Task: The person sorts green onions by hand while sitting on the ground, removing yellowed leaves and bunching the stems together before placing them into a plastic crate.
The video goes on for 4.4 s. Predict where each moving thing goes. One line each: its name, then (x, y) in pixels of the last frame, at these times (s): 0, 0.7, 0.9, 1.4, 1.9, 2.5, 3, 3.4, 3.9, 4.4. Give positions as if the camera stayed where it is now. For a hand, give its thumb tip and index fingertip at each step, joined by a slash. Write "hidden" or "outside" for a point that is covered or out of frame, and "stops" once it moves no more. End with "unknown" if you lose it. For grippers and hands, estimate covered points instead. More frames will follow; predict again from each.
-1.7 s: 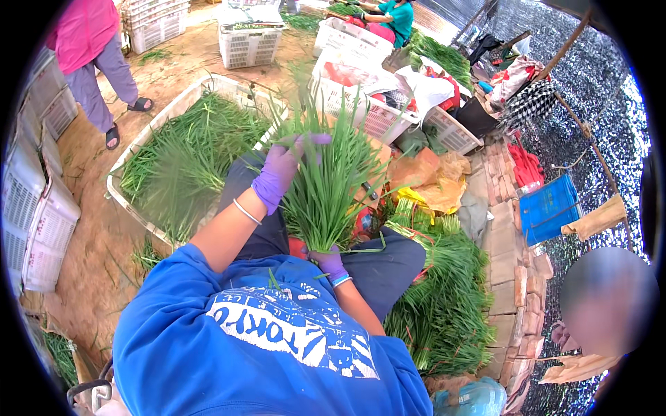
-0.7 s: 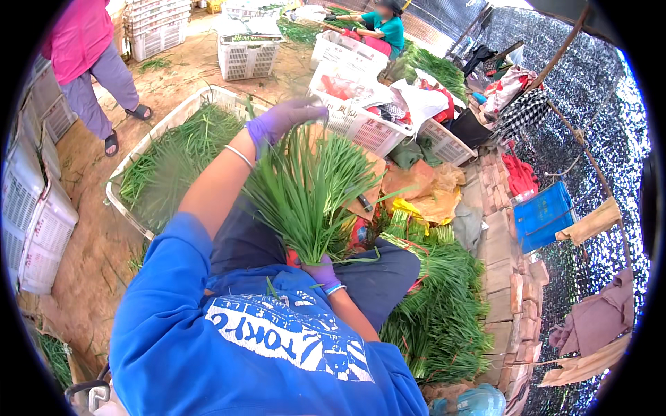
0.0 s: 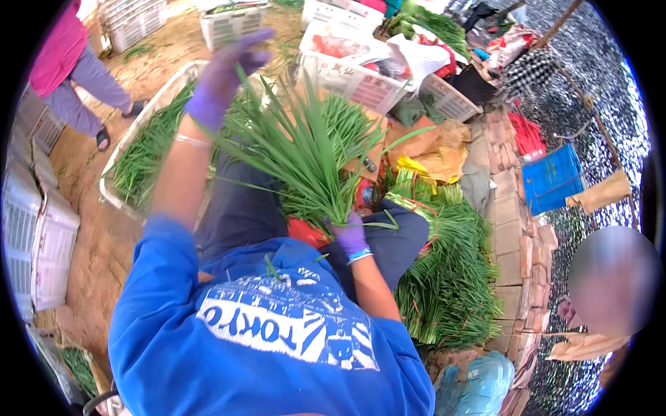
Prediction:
bunch of green onions: (304, 156) (293, 121) (290, 124) (235, 109) (254, 102) (280, 112) (260, 105) (301, 110) (391, 180) (333, 144)
left hand: (252, 52)/(267, 38) (320, 136)/(340, 134) (309, 142)/(322, 134) (272, 106)/(278, 98) (298, 124)/(303, 110) (309, 139)/(311, 115) (291, 150)/(292, 124) (317, 180)/(324, 154) (360, 226)/(360, 209) (308, 148)/(297, 138)
right hand: (331, 221)/(334, 210) (345, 174)/(350, 147) (321, 181)/(321, 154) (336, 204)/(331, 192) (314, 169)/(315, 150) (327, 183)/(331, 171) (363, 247)/(367, 246) (335, 220)/(348, 184) (379, 177)/(377, 163) (333, 147)/(340, 152)

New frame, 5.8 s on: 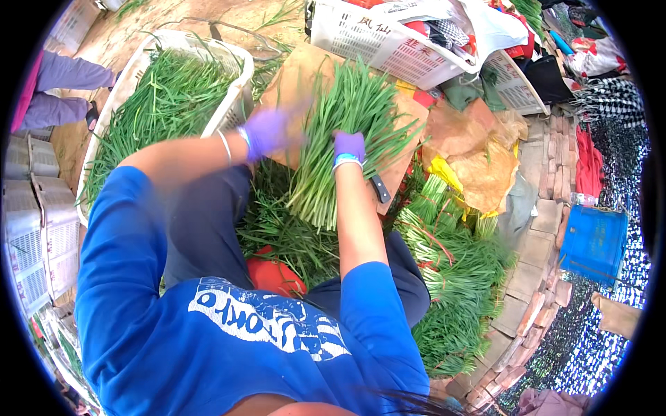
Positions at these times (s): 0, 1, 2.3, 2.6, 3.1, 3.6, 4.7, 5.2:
bunch of green onions: (335, 135) (345, 114) (317, 153) stops
bunch of green onions: hidden hidden (125, 120) (84, 74) (244, 200) (316, 365) (400, 312) (347, 356)
left hand: (302, 130)/(303, 90) (338, 151)/(307, 125) (124, 83)/(132, 58) unknown
right hand: (338, 131)/(356, 133) (341, 145)/(326, 145) (347, 183)/(358, 163) (260, 168)/(261, 144) (391, 210)/(369, 151) outside (473, 329)/(475, 306) (344, 346)/(336, 329)

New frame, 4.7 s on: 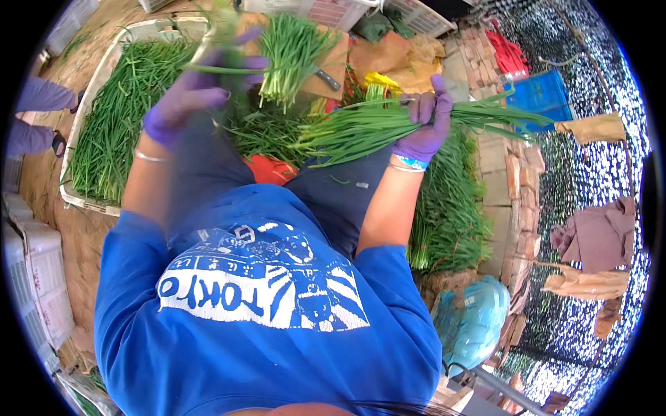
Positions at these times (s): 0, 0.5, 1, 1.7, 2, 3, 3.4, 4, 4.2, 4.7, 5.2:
bunch of green onions: (390, 120) (367, 105) (429, 116) (449, 68) (379, 49) (378, 173) (383, 179) (382, 175) (364, 165) (349, 158) (374, 163)
left hand: (220, 94)/(256, 42) (376, 153)/(370, 36) (349, 190)/(358, 183) (281, 169)/(298, 123) (268, 102)/(282, 103) (297, 151)/(313, 140) (259, 131)/(269, 123) (329, 172)/(328, 166) (322, 165)/(325, 159) (300, 149)/(306, 160) (325, 151)/(326, 159)
right hand: (450, 101)/(436, 79) (359, 79)/(347, 86) (538, 43)/(511, 19) (476, 40)/(473, 32) (446, 14)/(424, 3) (430, 189)/(425, 173) (431, 201)/(428, 185) (424, 181)/(420, 169) (413, 169)/(407, 157) (411, 171)/(406, 157) (428, 178)/(420, 159)

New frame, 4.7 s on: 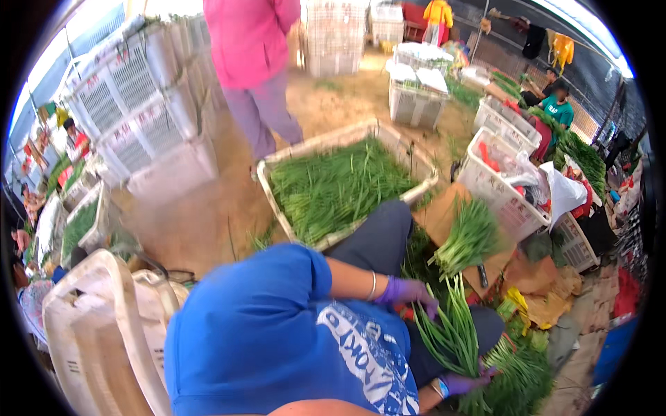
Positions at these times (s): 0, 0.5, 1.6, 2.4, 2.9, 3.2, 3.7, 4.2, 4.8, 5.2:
bunch of green onions: (458, 341) (471, 357) (475, 364) (479, 363) (471, 370) (454, 366) (447, 368) (447, 365) (444, 368) (442, 366)
left hand: (436, 306)/(433, 317) (451, 319)/(446, 327) (439, 328)/(438, 335) (441, 328)/(444, 334) (443, 291)/(448, 302) (437, 292)/(431, 302) (442, 326)/(446, 322) (413, 252)/(413, 251) (428, 322)/(426, 318) (430, 274)/(431, 265)
right hand: (492, 377)/(496, 365) (500, 389)/(505, 372) (501, 387)/(507, 373) (505, 381)/(507, 369) (495, 393)/(497, 381) (485, 399)/(483, 384) (468, 403)/(470, 391) (467, 398)/(469, 383) stops

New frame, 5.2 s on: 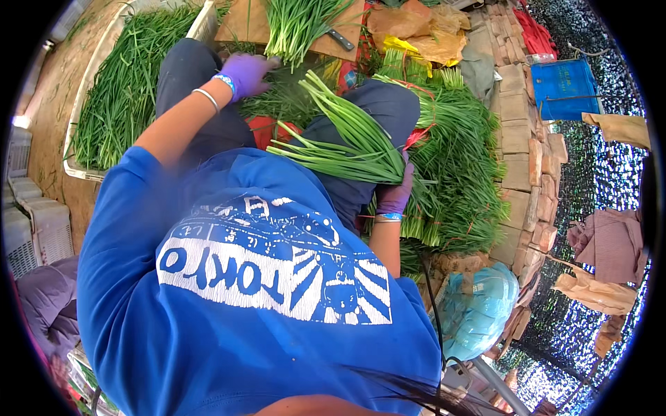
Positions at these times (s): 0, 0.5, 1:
left hand: (273, 78)/(269, 68) (331, 102)/(342, 104) (321, 112)/(327, 109)

